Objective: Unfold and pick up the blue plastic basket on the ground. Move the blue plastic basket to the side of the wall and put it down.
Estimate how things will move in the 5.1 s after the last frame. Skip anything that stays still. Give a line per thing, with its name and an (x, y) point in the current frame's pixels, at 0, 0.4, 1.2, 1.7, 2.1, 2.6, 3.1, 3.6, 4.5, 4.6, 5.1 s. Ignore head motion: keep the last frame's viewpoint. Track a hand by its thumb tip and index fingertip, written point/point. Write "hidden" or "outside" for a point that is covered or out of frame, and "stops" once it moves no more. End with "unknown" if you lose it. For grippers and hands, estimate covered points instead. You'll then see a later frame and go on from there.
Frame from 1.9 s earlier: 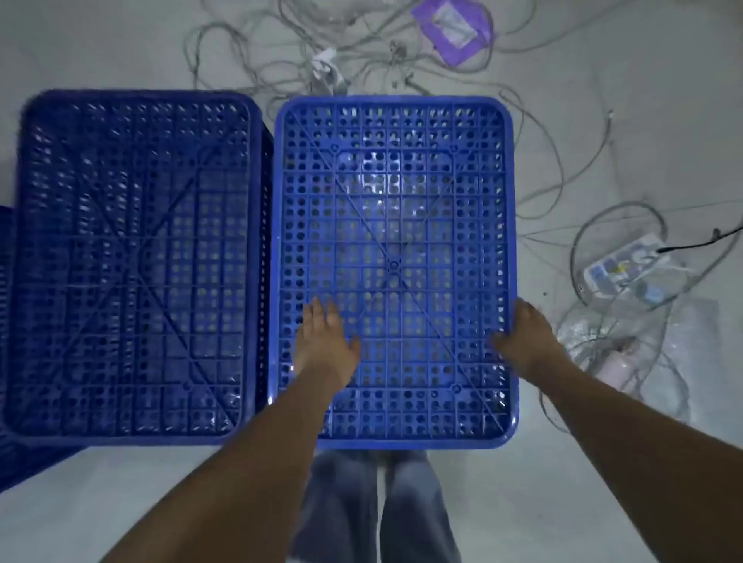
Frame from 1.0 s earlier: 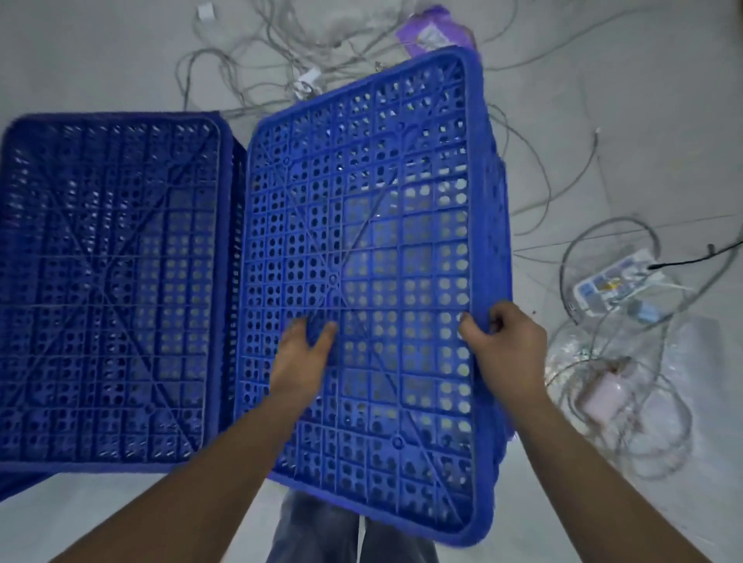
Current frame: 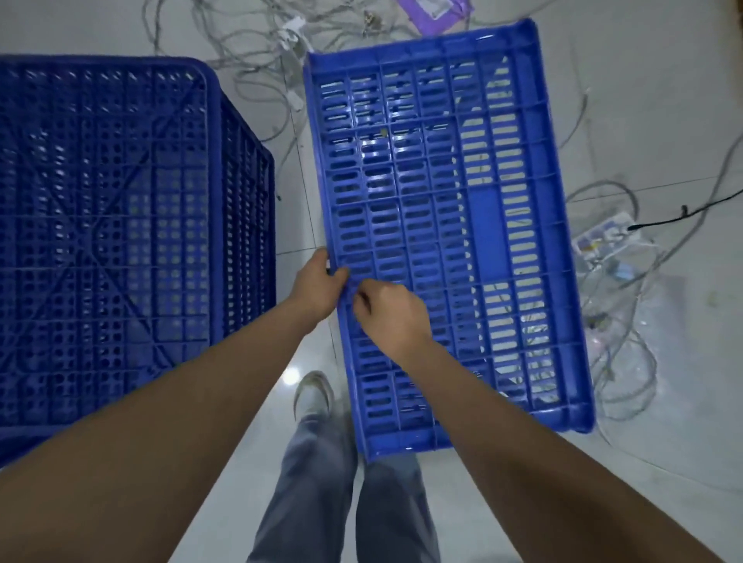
bright blue perforated plastic basket: (447, 244) (448, 248) (424, 259) (464, 277) (453, 313) (444, 322) (444, 325) (463, 340) hidden hidden hidden
left hand: (347, 265)/(342, 253) (351, 294)/(340, 257) (316, 298)/(302, 273) (282, 182)/(255, 196) (306, 266)/(273, 248) (307, 268)/(285, 259) (312, 259)/(291, 250) (294, 251)/(286, 256) unknown
right hand: (358, 288)/(365, 295) (544, 246)/(577, 255) (496, 257)/(535, 294) (430, 382)/(453, 368) (461, 487)/(452, 451) (444, 449)/(455, 438) (600, 383)/(627, 392) (643, 387)/(646, 403) unknown

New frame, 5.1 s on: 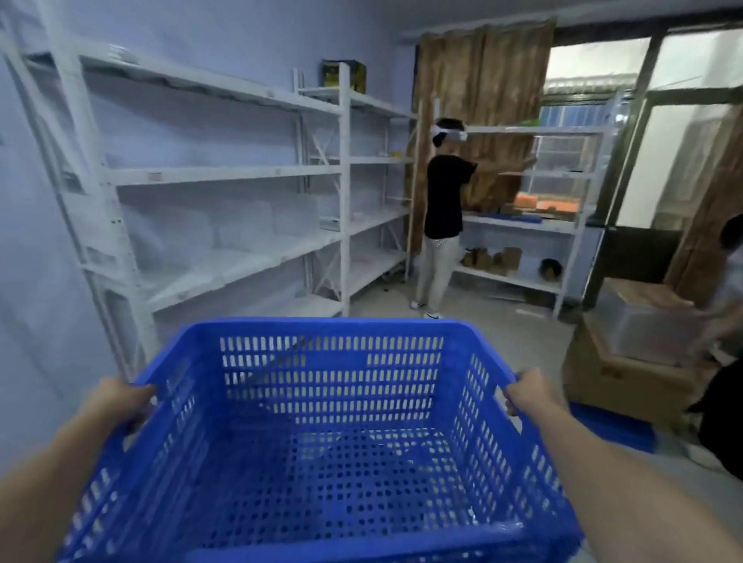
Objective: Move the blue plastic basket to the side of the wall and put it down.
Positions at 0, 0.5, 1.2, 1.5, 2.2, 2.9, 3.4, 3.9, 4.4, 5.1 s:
bright blue perforated plastic basket: (325, 447) outside outside outside outside outside outside outside outside outside
left hand: (153, 396)/(140, 418) outside outside outside outside outside outside outside outside outside
right hand: (515, 397)/(513, 399) (251, 387)/(246, 392) (50, 370)/(49, 373) outside outside outside outside outside outside outside

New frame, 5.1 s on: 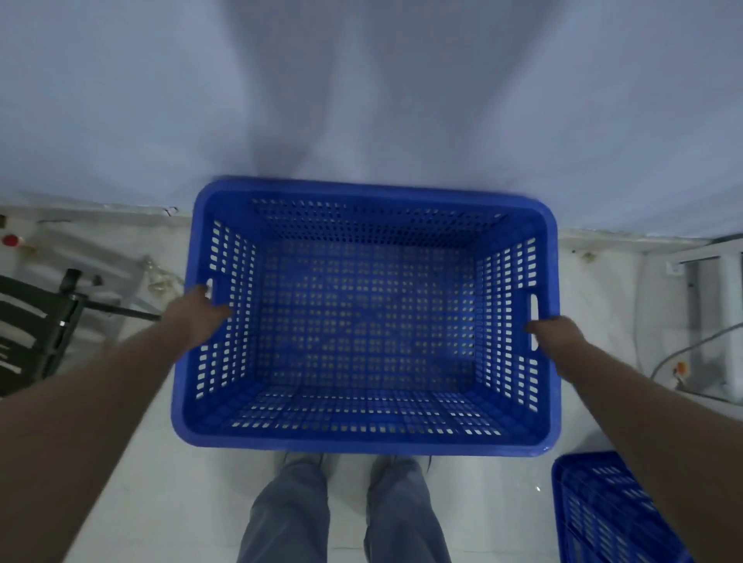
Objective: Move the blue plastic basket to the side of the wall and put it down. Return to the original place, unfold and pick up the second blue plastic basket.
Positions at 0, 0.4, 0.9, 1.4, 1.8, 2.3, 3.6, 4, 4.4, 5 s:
bright blue perforated plastic basket: (367, 317) (362, 391) (362, 391) hidden hidden hidden hidden hidden hidden hidden
left hand: (228, 307)/(209, 293) (387, 218)/(375, 146) unknown
right hand: (525, 327)/(531, 332) (535, 363)/(547, 293) unknown

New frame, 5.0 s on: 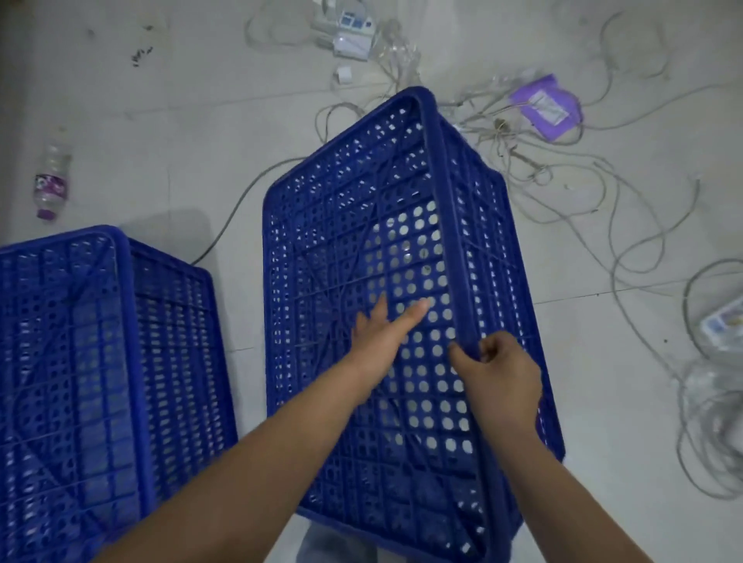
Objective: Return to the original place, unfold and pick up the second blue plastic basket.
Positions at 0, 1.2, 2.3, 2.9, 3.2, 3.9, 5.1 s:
dark blue perforated plastic basket: (406, 331) (417, 289) (409, 298) (389, 303) (398, 309) (403, 322) (376, 336)
left hand: (427, 296)/(380, 291) (323, 319)/(335, 299) (292, 322)/(295, 295) (364, 286)/(331, 261) (408, 309)/(356, 274) (330, 392)/(321, 378) (336, 444)/(312, 442)
right hand: (453, 342)/(477, 362) (334, 339)/(326, 341) (496, 284)/(493, 314) (428, 303)/(444, 329) (367, 340)/(368, 339) (326, 435)/(339, 410) (421, 487)/(392, 440)

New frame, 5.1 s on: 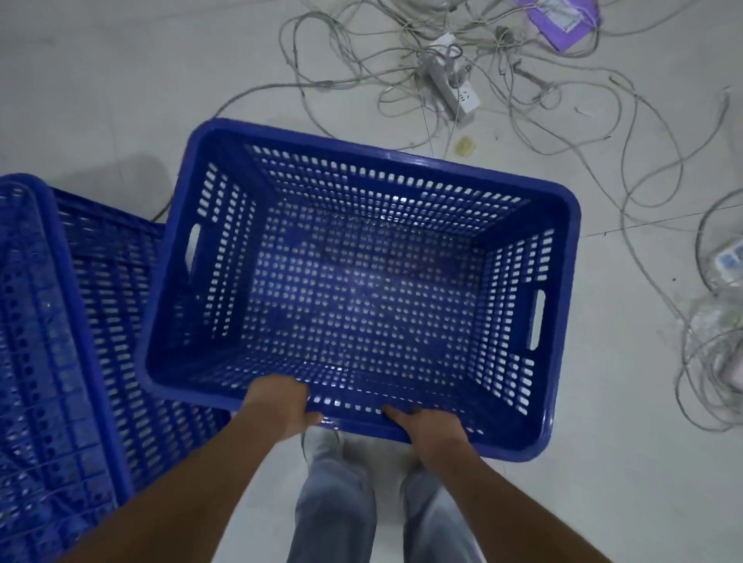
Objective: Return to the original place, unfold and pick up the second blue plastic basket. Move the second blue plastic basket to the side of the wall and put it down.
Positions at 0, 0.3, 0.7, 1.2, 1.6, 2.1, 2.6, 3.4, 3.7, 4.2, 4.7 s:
dark blue perforated plastic basket: (362, 290) (352, 319) (351, 328) (350, 328) (348, 325) (346, 330) hidden hidden hidden hidden hidden
left hand: (321, 410)/(296, 408) (338, 445)/(311, 451) (238, 360)/(219, 338) (186, 350)/(127, 348) (173, 334)/(135, 341) (60, 312)/(52, 327) unknown
right hand: (416, 448)/(384, 401) (441, 451)/(405, 414) (480, 344)/(480, 343) (512, 301)/(536, 287) (517, 300)/(532, 293) (631, 258)/(634, 257) unknown

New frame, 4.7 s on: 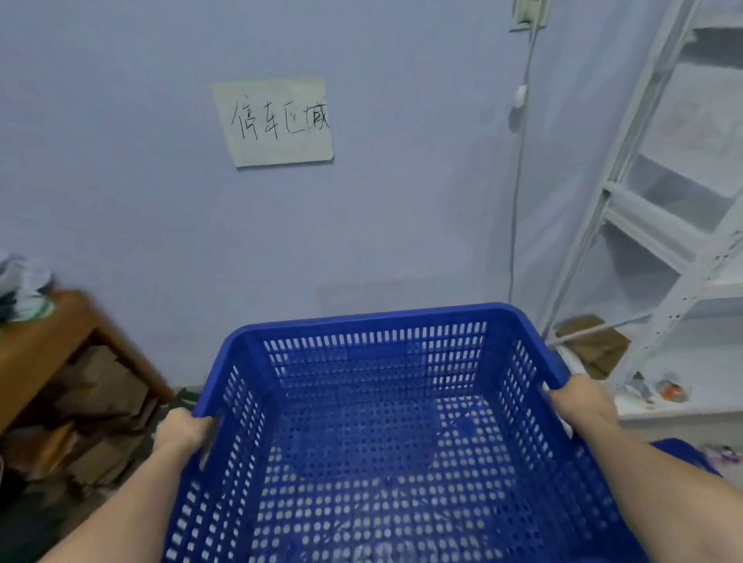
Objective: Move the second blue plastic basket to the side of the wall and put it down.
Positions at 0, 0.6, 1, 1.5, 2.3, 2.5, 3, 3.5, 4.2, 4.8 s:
dark blue perforated plastic basket: (392, 450) (371, 343) (345, 339) (337, 344) (345, 347) (346, 347) (346, 347) (346, 345) (348, 335) (375, 265)
left hand: (212, 421)/(200, 433) (240, 332)/(232, 340) (251, 335)/(241, 339) (260, 343)/(249, 350) (269, 343)/(258, 343) (269, 344)/(257, 343) (271, 340)/(261, 342) (272, 343)/(263, 342) (287, 330)/(280, 328) (366, 221)/(367, 210)
right hand: (550, 391)/(563, 400) (478, 309)/(487, 315) (442, 319)/(454, 320) (423, 322)/(432, 326) (427, 333)/(435, 333) (429, 337)/(438, 335) (429, 335)/(437, 336) (428, 332)/(433, 330) (417, 324)/(425, 329) (450, 240)/(463, 229)

